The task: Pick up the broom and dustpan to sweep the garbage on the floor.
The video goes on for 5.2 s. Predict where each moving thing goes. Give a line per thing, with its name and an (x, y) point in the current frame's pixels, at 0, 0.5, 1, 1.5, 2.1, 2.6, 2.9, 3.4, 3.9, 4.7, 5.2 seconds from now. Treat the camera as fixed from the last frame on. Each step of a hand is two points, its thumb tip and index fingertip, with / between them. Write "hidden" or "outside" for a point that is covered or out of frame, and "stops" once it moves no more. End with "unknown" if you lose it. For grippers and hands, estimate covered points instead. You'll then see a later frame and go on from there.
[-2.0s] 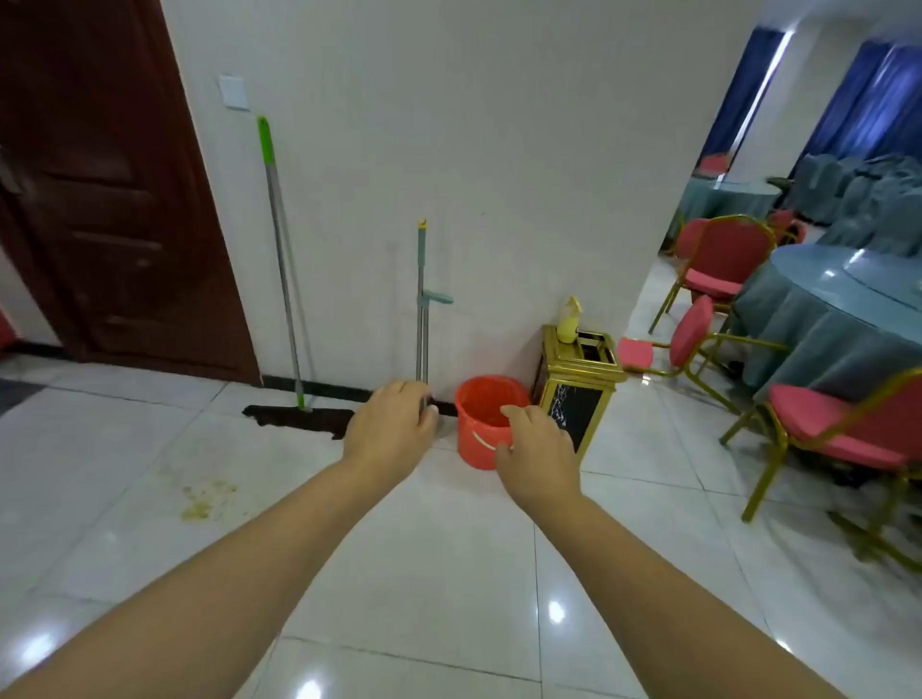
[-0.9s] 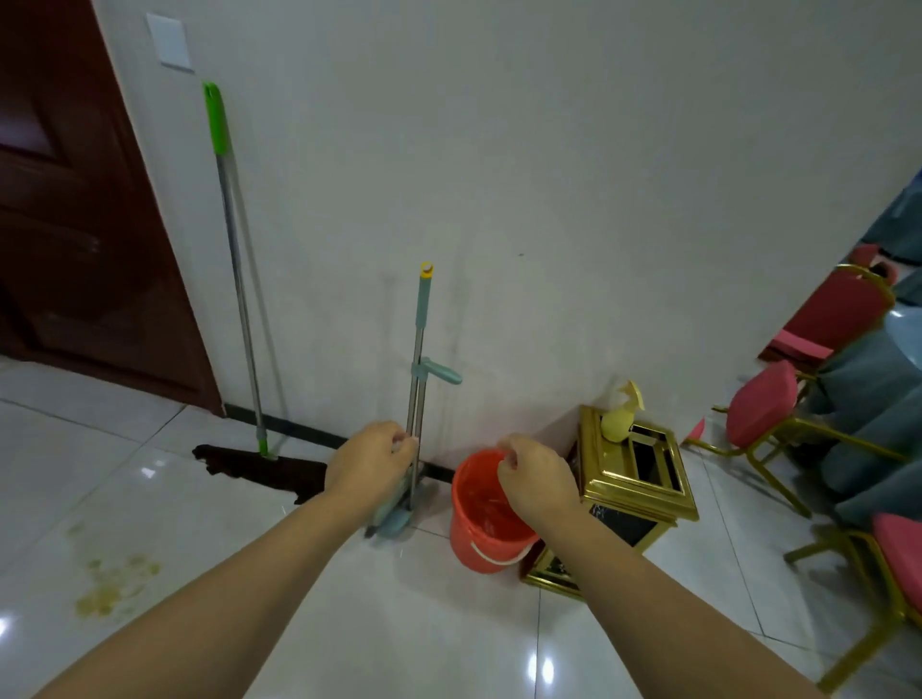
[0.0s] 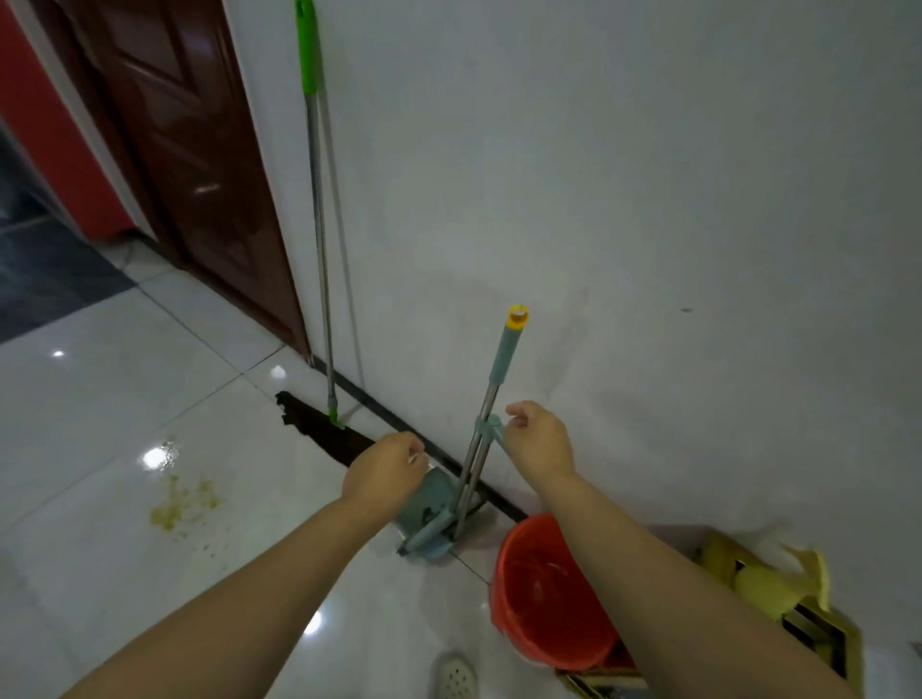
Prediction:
teal broom with yellow-tipped handle: (477, 432) (475, 419) (394, 420) (221, 463) (23, 540) outside outside outside outside outside outside
teal long-handled dustpan: (432, 507) (432, 507) (409, 503) (221, 573) outside outside outside outside outside outside outside
left hand: (419, 450)/(419, 452) (421, 438)/(420, 436) (372, 452)/(369, 455) (223, 502)/(224, 505) outside outside outside outside outside outside outside
right hand: (513, 423)/(508, 410) (482, 368)/(487, 369) (366, 371)/(378, 365) (111, 442)/(130, 428) outside outside outside outside outside outside outside

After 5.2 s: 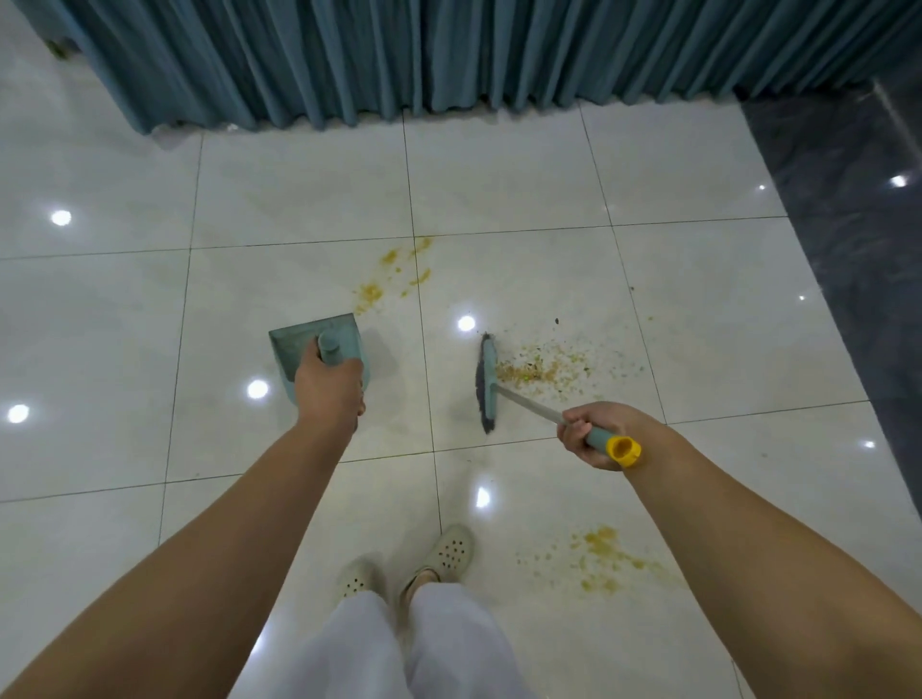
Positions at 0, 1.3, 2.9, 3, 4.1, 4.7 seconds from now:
teal broom with yellow-tipped handle: (543, 409) (579, 562) hidden (494, 320) (528, 232) (661, 260)
teal long-handled dustpan: (305, 349) (333, 509) (279, 241) (288, 232) (401, 159) (511, 147)
left hand: (346, 368)/(334, 341) (371, 531)/(372, 504) (322, 262)/(321, 245) (333, 254)/(328, 236) (430, 182)/(422, 171) (533, 166)/(523, 158)
right hand: (560, 419)/(560, 424) (597, 585)/(598, 598) unknown

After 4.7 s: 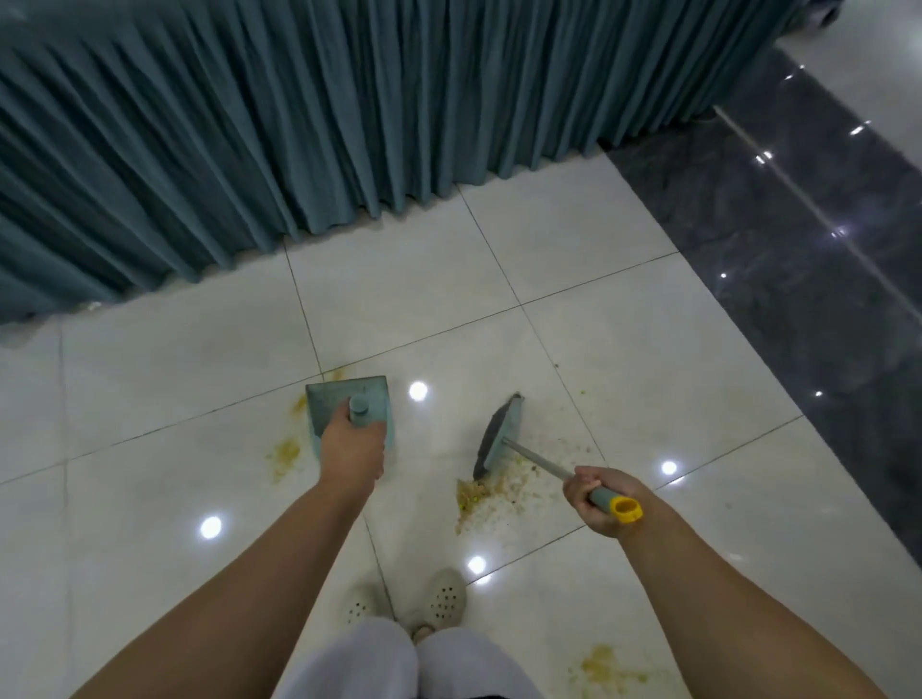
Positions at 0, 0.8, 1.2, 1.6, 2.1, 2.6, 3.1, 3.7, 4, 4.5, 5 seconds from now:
teal broom with yellow-tipped handle: (550, 466) (457, 344) (512, 355) (516, 335) (482, 241) (568, 242) (612, 292) (621, 253) (610, 177) (620, 171) (644, 204)
teal long-handled dustpan: (346, 404) (346, 272) (357, 228) (384, 200) (416, 159) (488, 140) (578, 152) (619, 144) (611, 108) (597, 87) (621, 95)
left hand: (375, 423)/(366, 404) (368, 300)/(375, 283) (392, 255)/(395, 239) (405, 236)/(409, 216) (437, 181)/(437, 176) (501, 165)/(505, 159) (577, 177)/(585, 173) (610, 153)/(614, 156) (600, 121)/(604, 125) (586, 107)/(593, 108) (612, 117)/(618, 119)
right hand: (575, 472)/(570, 474) (474, 354)/(468, 355) (534, 367)/(527, 363) (534, 349)/(528, 345) (494, 250)/(489, 249) (583, 254)/(579, 249) (627, 310)/(624, 306) (626, 265)/(623, 259) (609, 191)/(609, 183) (625, 183)/(624, 177) (644, 215)/(643, 208)

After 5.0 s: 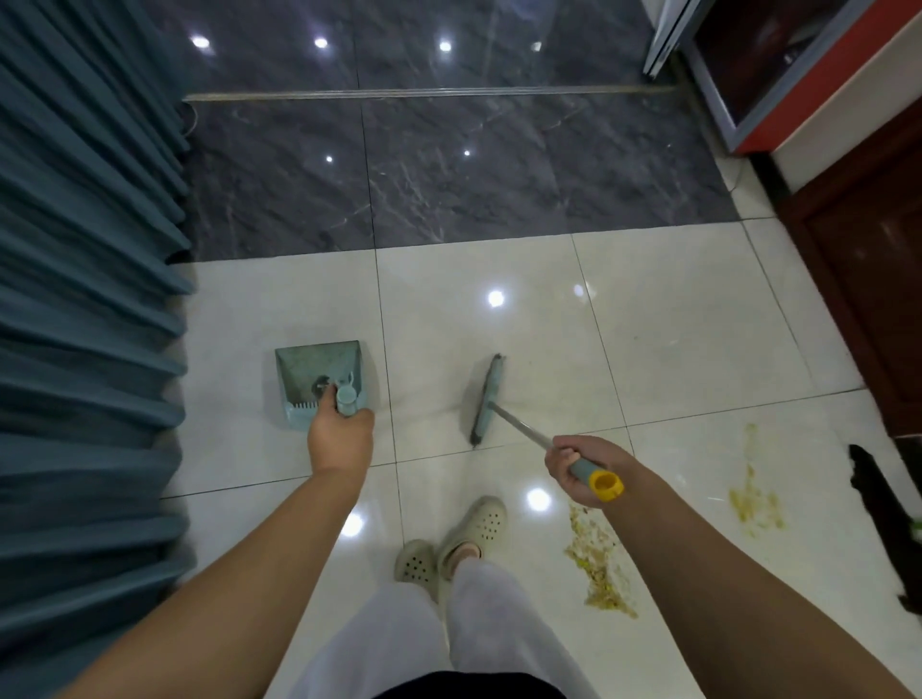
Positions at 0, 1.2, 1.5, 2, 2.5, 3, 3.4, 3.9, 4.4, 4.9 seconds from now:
teal broom with yellow-tipped handle: (532, 432) (649, 392) (681, 434) (580, 404) (566, 454) (672, 526) (637, 439) (584, 248) (609, 223) (689, 346)
teal long-handled dustpan: (318, 378) (519, 283) (556, 274) (510, 242) (507, 267) (559, 319) (561, 283) (531, 160) (536, 110) (637, 188)
pile of yellow-brown crumbs: (596, 565) (596, 565) (596, 565) (596, 565) (596, 565) (607, 537) (634, 526) stops
left hand: (366, 416)/(352, 390) (545, 327)/(527, 304) (570, 316)/(561, 289) (519, 280)/(525, 266) (521, 308)/(523, 286) (555, 356)/(559, 340) (559, 323)/(561, 303) (540, 192)/(534, 176) (550, 157)/(547, 137) (641, 217)/(638, 207)
right hand: (552, 443)/(551, 446) (672, 410)/(668, 411) (701, 456)/(697, 455) (595, 433)/(591, 433) (575, 483)/(571, 484) (684, 559)/(682, 562) (651, 469)/(650, 473) (590, 268)/(588, 267) (619, 240)/(614, 234) (700, 370)/(696, 360)

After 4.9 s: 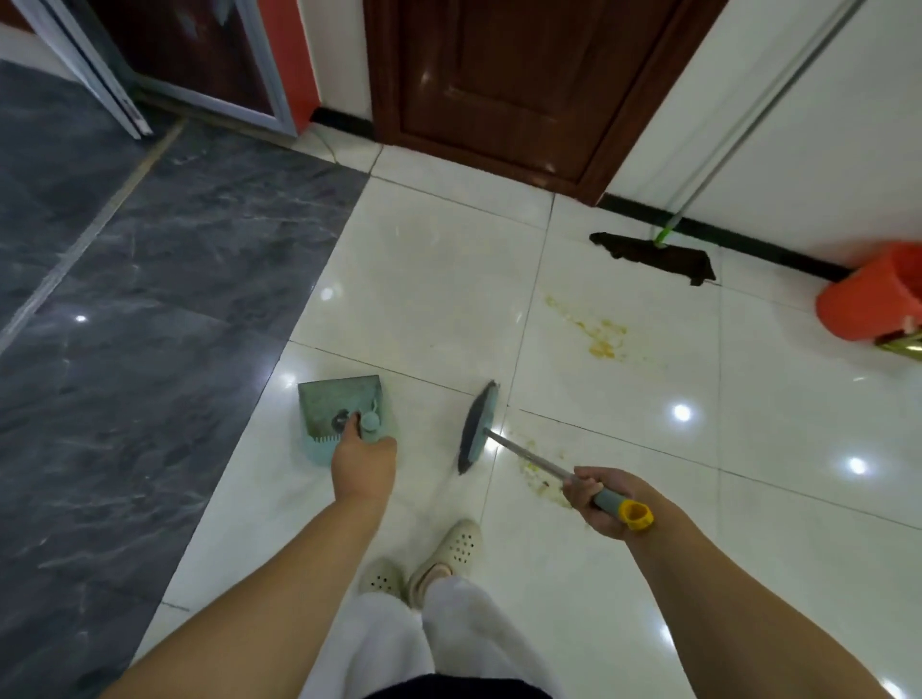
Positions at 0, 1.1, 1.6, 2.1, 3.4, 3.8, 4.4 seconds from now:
teal broom with yellow-tipped handle: (545, 464) (441, 294) (470, 282) (613, 388) (721, 449) (744, 518) (775, 461)
teal long-handled dustpan: (340, 412) (325, 250) (347, 212) (475, 253) (598, 328) (667, 363) (695, 329)
left hand: (383, 440)/(361, 415) (371, 268)/(362, 258) (384, 244)/(384, 237) (491, 291)/(487, 273) (614, 379)/(600, 353) (670, 407)/(665, 378) (703, 372)/(694, 346)
right hand: (573, 473)/(566, 478) (458, 309)/(457, 308) (486, 293)/(481, 291) (637, 405)/(630, 399) (744, 474)/(736, 466) (764, 553)/(754, 544) (792, 500)/(793, 483)

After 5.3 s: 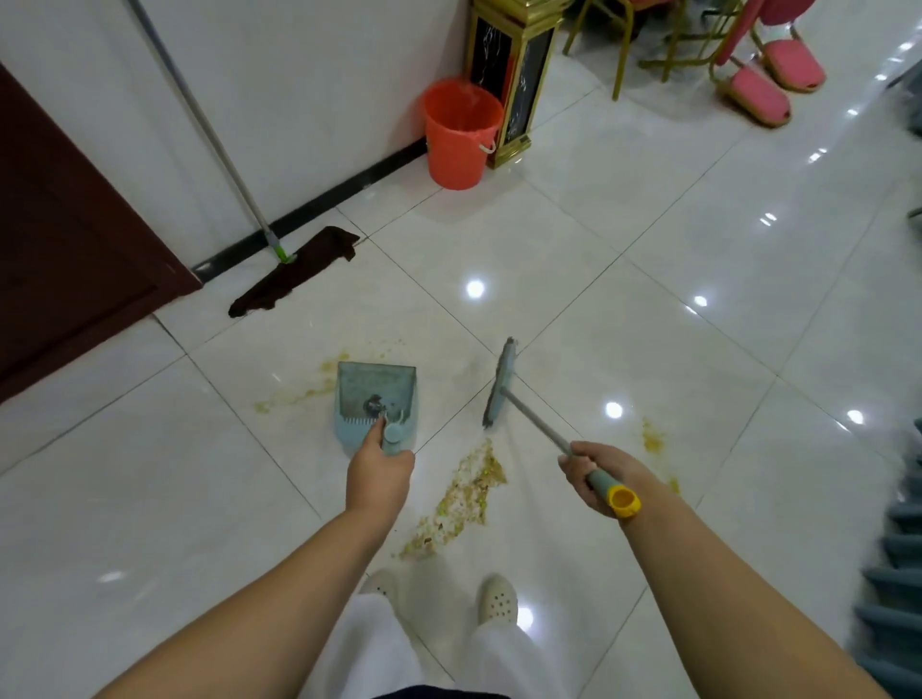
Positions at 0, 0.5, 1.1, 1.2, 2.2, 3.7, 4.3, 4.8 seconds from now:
teal broom with yellow-tipped handle: (550, 432) (617, 463) (580, 570) (559, 597) outside outside outside outside
teal long-handled dustpan: (375, 402) (424, 456) (369, 589) (347, 622) outside outside outside outside
pile of yellow-brown crumbs: (461, 500) (461, 500) (460, 513) (452, 524) (413, 593) (387, 619) (405, 620) (405, 620)
left hand: (404, 454)/(381, 414) (474, 500)/(438, 467) (418, 628)/(379, 587) (394, 666)/(360, 622) outside outside outside outside
right hand: (566, 450)/(563, 459) (628, 478)/(629, 478) (595, 606)/(598, 606) (575, 634)/(579, 634) outside outside outside outside

